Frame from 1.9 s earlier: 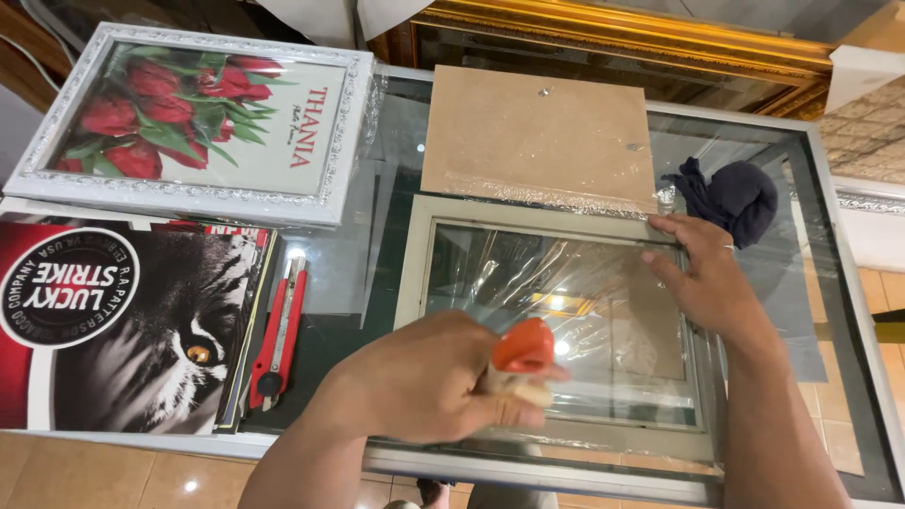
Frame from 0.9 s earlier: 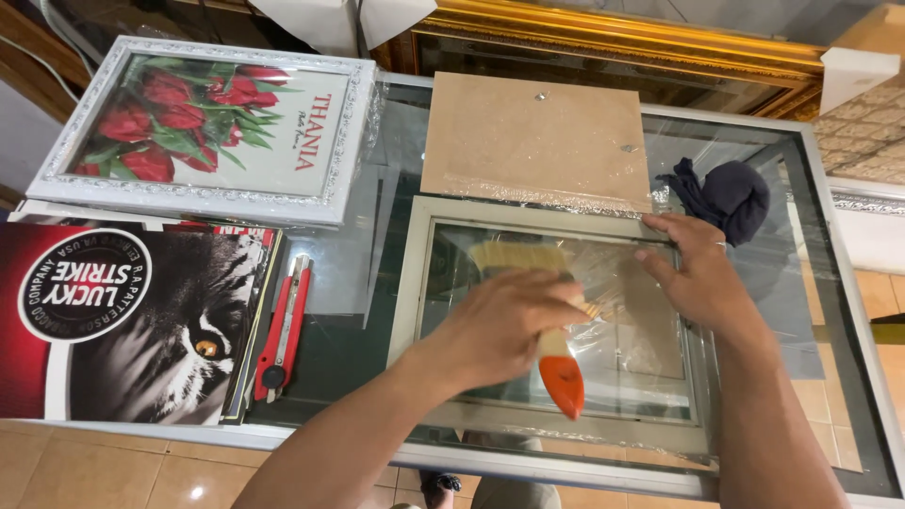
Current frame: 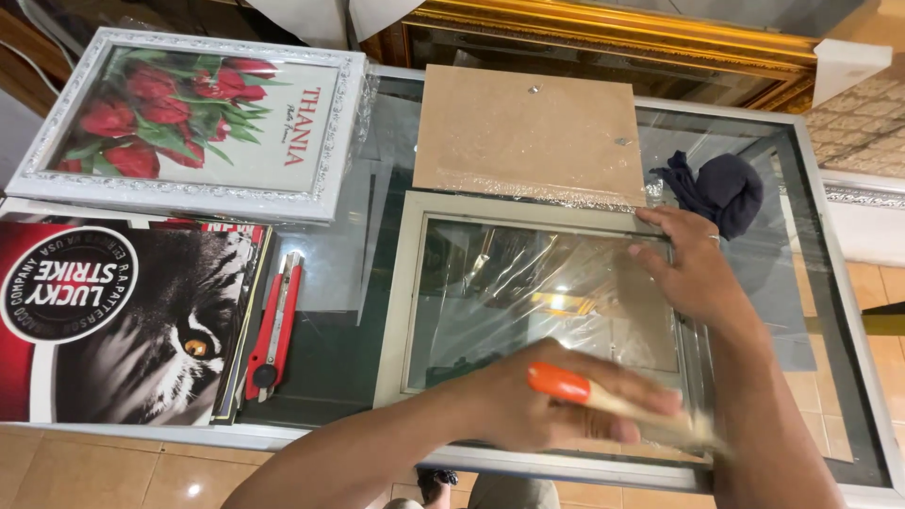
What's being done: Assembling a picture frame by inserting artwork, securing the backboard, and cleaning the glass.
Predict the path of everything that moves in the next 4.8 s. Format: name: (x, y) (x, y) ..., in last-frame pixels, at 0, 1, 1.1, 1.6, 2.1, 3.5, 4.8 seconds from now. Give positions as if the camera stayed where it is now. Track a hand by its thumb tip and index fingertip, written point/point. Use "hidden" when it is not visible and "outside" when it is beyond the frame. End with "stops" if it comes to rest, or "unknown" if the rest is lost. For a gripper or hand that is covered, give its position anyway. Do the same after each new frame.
paintbrush with orange-tipped handle: (626, 406) (515, 281) (571, 346) (477, 241) (596, 352) (557, 301) (684, 250)
left hand: (624, 433)/(657, 409) (559, 305)/(573, 294) (592, 381)/(615, 372) (513, 248)/(511, 216) (594, 363)/(619, 328) (589, 323)/(586, 284) (424, 212)/(410, 198)
right hand: (637, 255)/(638, 214) (639, 258)/(642, 217) (640, 258)/(641, 217) (641, 259)/(643, 217) (640, 260)/(641, 219) (637, 268)/(644, 211) (705, 270)/(705, 228)

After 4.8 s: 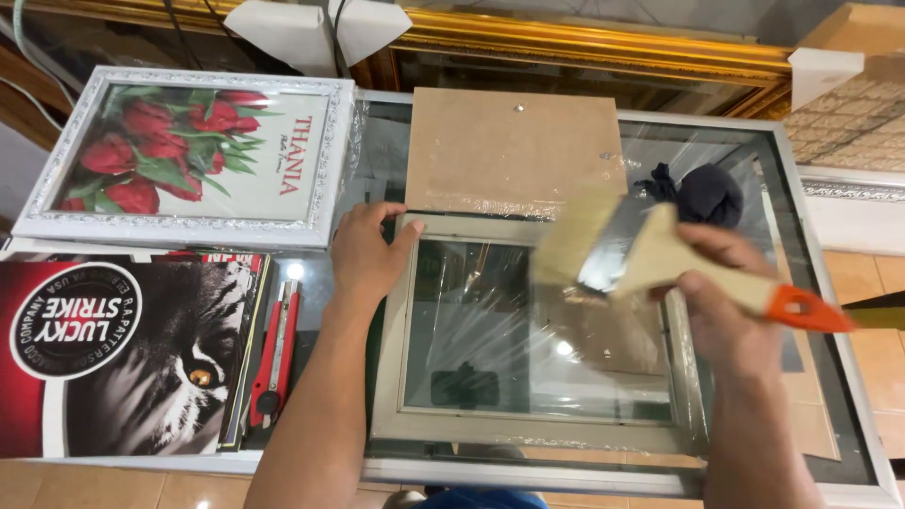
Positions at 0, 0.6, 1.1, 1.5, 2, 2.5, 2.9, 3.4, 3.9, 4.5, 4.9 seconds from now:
paintbrush with orange-tipped handle: (665, 259) (716, 286) (491, 309) (493, 307) (495, 303) (736, 296) (554, 321) (600, 303) (687, 304) (681, 267) (621, 278)
left hand: (415, 228)/(401, 215) (406, 213)/(397, 221) stops
right hand: (685, 278)/(684, 237) (830, 283)/(814, 272) (549, 338)/(542, 314) unknown

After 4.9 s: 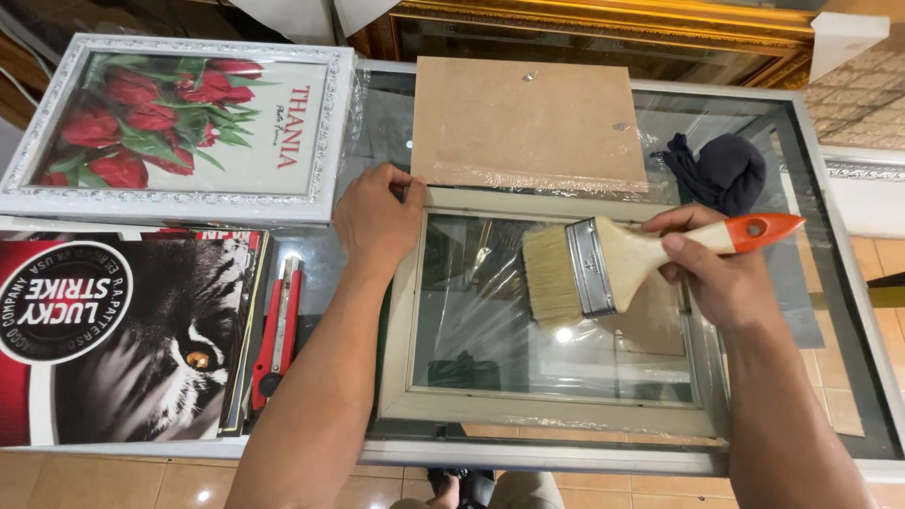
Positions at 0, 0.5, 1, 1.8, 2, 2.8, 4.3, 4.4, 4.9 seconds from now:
paintbrush with orange-tipped handle: (638, 256) (689, 236) (672, 237) (645, 248) (638, 254) (531, 270) (748, 246) (728, 242) (559, 269)
right hand: (671, 243)/(654, 230) (747, 215)/(732, 213) (729, 215)/(714, 216) (697, 232)/(677, 232) (690, 238)/(671, 237) (581, 301)/(570, 263) (853, 272)/(826, 236) (847, 264)/(812, 234) (636, 273)/(616, 250)

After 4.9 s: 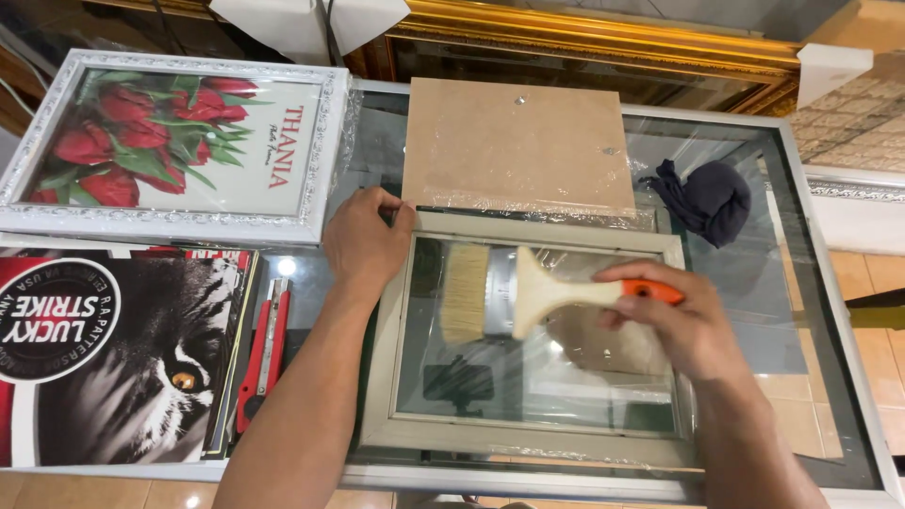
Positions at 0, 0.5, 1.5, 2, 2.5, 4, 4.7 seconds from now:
paintbrush with orange-tipped handle: (544, 293) (700, 265) (577, 293) (744, 288) (629, 298) (655, 285) (724, 292)
right hand: (620, 300)/(601, 276) (791, 251)/(775, 252) (641, 281)/(617, 275) (847, 275)/(840, 277) (701, 293)/(684, 276) (749, 284)/(727, 265) (840, 295)/(806, 274)

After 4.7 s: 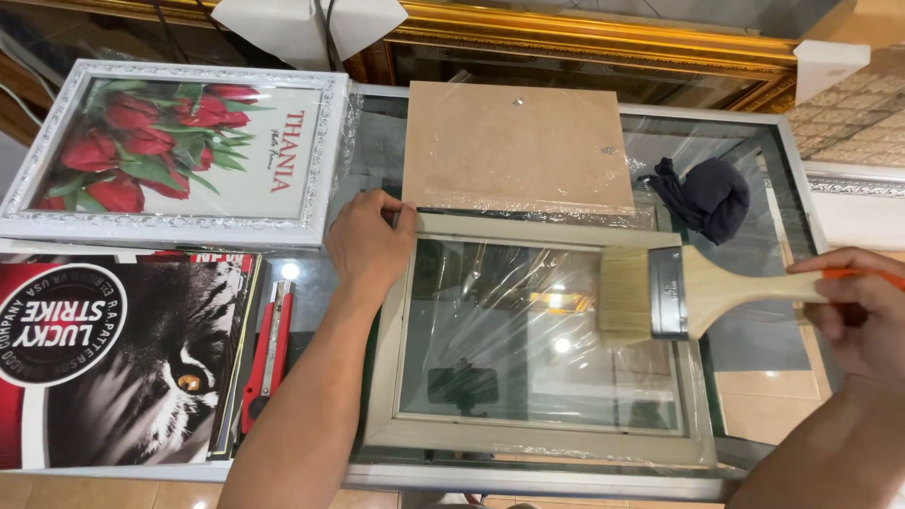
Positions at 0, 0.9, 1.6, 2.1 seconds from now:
paintbrush with orange-tipped handle: (721, 290) (617, 344) (767, 344) (610, 326)
right hand: (836, 290)/(802, 270) (704, 323)/(672, 318) (904, 292)/(866, 288) (698, 301)/(679, 297)

